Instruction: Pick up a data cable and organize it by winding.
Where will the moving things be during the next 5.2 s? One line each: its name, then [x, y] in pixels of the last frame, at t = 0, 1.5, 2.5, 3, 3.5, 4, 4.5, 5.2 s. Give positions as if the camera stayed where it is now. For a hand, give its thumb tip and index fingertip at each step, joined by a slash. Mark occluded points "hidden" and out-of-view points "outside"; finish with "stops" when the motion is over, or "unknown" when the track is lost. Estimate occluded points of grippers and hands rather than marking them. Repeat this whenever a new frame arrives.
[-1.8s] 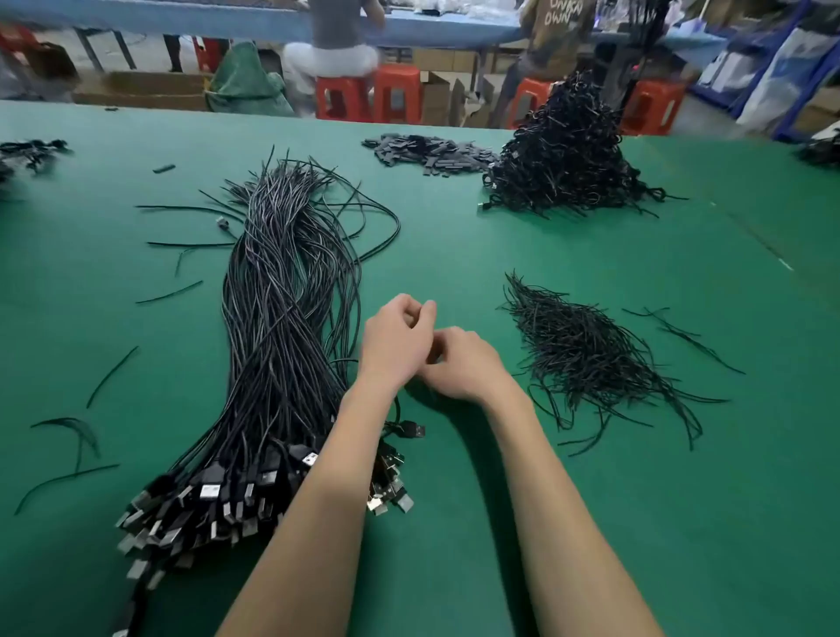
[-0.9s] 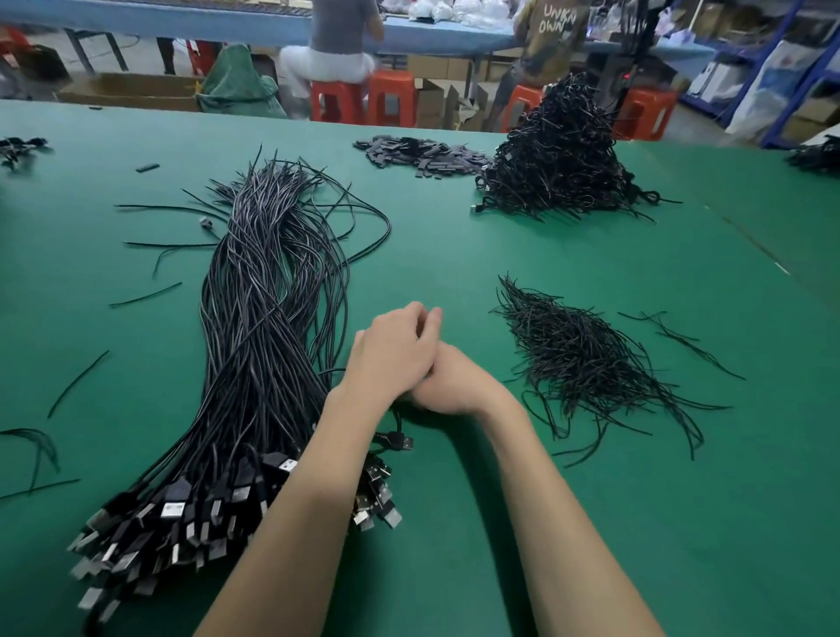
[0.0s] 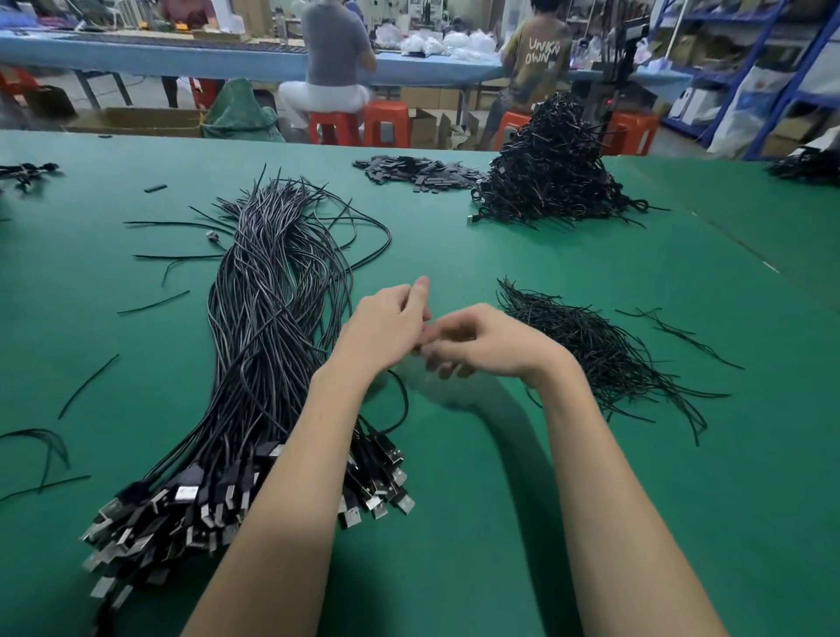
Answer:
black USB data cable: [417, 344] [458, 328] [449, 271] [432, 303] [396, 289] [435, 292] [448, 274] [447, 286]
left hand: [426, 275]/[429, 321] [454, 262]/[477, 298] [423, 252]/[462, 267] [441, 256]/[473, 295] [377, 246]/[404, 254] [415, 248]/[425, 273] [443, 281]/[454, 282] [433, 285]/[433, 292]
right hand: [427, 352]/[417, 355] [498, 285]/[500, 285] [467, 264]/[462, 252] [487, 288]/[493, 291] [447, 341]/[432, 345] [450, 284]/[453, 283] [455, 275]/[451, 267] [496, 288]/[492, 307]

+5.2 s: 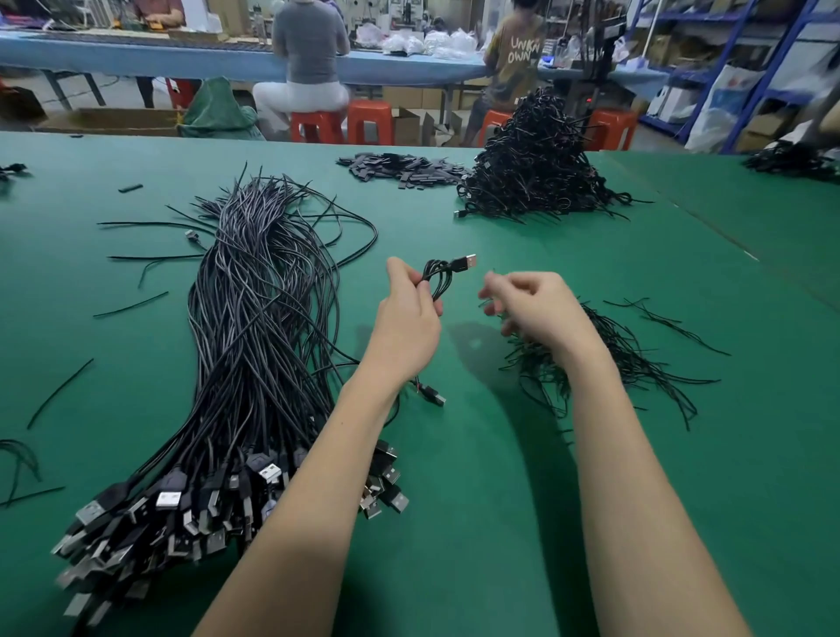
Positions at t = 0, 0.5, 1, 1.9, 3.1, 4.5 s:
black USB data cable: [436, 278] [444, 284] [435, 281] [428, 265] [482, 324] [430, 274]
black twist tie: hidden [509, 355] [479, 249] [413, 260] [488, 308] [445, 262]
left hand: [422, 279]/[421, 285] [431, 282]/[431, 288] [420, 280]/[421, 286] [411, 257]/[412, 280] [482, 321]/[477, 327] [441, 271]/[441, 273]
right hand: [485, 280]/[482, 300] [518, 356]/[505, 355] [477, 242]/[473, 233] [434, 284]/[434, 286] [492, 298]/[497, 304] [452, 266]/[453, 266]

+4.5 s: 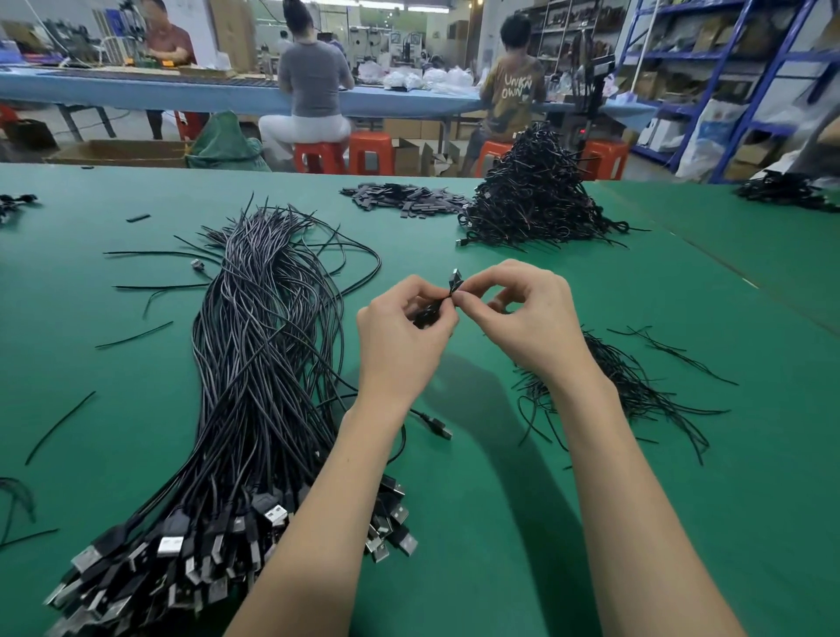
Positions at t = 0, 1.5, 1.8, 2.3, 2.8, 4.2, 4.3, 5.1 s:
black USB data cable: [437, 306] [452, 286] [425, 302] [438, 309] [425, 317] stops
black twist tie: [451, 294] [458, 301] [439, 298] [450, 309] [435, 315] stops
left hand: [448, 303]/[448, 305] [455, 300]/[442, 283] [436, 301]/[434, 300] [448, 309]/[434, 306] [433, 314]/[425, 318] [425, 309]/[417, 314] stops
right hand: [459, 298]/[460, 298] [454, 302]/[452, 304] [464, 303]/[461, 282] [448, 308]/[453, 313] [439, 319]/[441, 312] [441, 326]/[435, 304] [436, 323]/[435, 307] [441, 320]/[441, 320]

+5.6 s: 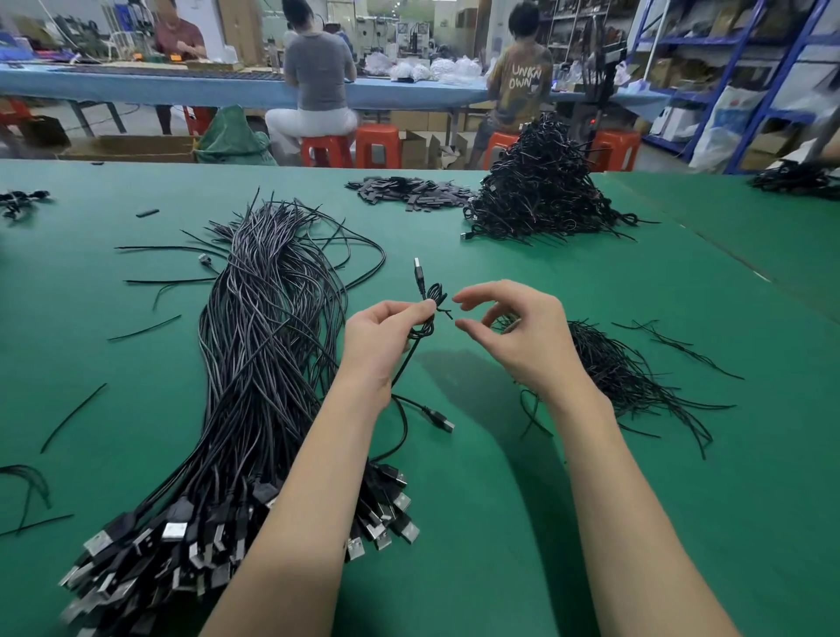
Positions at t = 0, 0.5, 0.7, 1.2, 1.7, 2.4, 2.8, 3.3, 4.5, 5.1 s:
black USB data cable: hidden hidden hidden hidden hidden hidden hidden [345, 354] [411, 358] [465, 277]
bundle of long black USB cables: [261, 395] [261, 395] [261, 395] [261, 395] [256, 393] [274, 361] [288, 327] stops
left hand: [434, 304]/[427, 313] [435, 311]/[427, 318] [433, 303]/[424, 312] [434, 311]/[419, 303] [401, 317]/[357, 298] [304, 369]/[260, 332] [321, 333]/[279, 299] [324, 324]/[340, 328] [305, 257]/[318, 276] [422, 278]/[461, 303]
right hand: [458, 320]/[454, 300] [448, 325]/[447, 315] [447, 309]/[449, 313] [448, 309]/[453, 310] [380, 373]/[388, 382] [308, 425]/[323, 415] [321, 364]/[340, 355] [354, 354]/[358, 370] [463, 384]/[443, 399] [462, 283]/[457, 274]

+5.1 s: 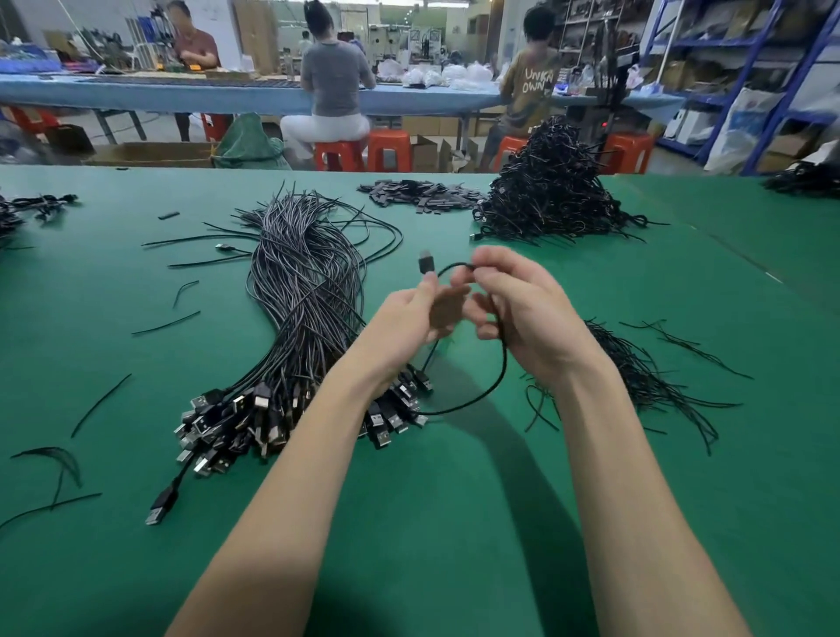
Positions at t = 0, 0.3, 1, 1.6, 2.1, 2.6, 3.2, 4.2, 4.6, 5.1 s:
black USB data cable: [472, 273] [408, 305] [394, 293] [419, 315] [433, 327] [451, 298] [472, 313] [449, 329] stops
left hand: [432, 274]/[469, 299] [372, 242]/[423, 232] [371, 251]/[422, 250] [410, 274]/[449, 304] [429, 280]/[434, 307] [444, 292]/[456, 306] [460, 304]/[457, 310] [433, 325]/[437, 329] stops
right hand: [470, 279]/[465, 269] [446, 380]/[436, 387] [441, 394]/[436, 376] [437, 316]/[427, 309] [449, 307]/[447, 311] [458, 297]/[455, 293] [466, 298]/[464, 305] [535, 351]/[525, 335] [527, 328]/[518, 324] [519, 321]/[513, 320]

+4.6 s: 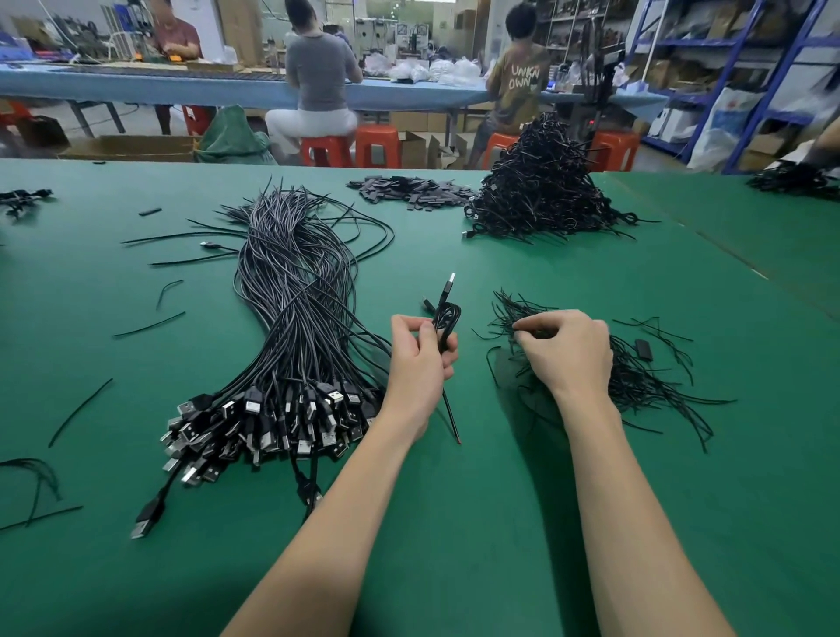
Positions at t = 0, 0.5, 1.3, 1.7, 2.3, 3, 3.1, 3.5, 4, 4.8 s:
black USB data cable: [445, 328] [445, 328] [442, 320] [435, 318] [434, 312] [454, 332] [472, 346] [478, 349] [454, 328] [452, 320]
black twist tie: [513, 328] [510, 321] [436, 283] [417, 296] [426, 299] [457, 322] [477, 332] [482, 327] [459, 312] [471, 292]
left hand: [426, 324]/[431, 329] [425, 325]/[430, 329] [424, 311]/[430, 318] [419, 306]/[423, 315] [418, 304]/[420, 325] [446, 323]/[442, 334] [462, 337]/[455, 345] [476, 338]/[471, 349] [451, 316]/[460, 315] [451, 300]/[465, 301]
right hand: [523, 328]/[514, 323] [516, 320]/[509, 320] [449, 283]/[454, 276] [438, 315]/[443, 309] [437, 330]/[441, 327] [468, 344]/[462, 341] [482, 348]/[477, 345] [490, 325]/[485, 330] [461, 309]/[464, 318] [472, 299]/[473, 308]

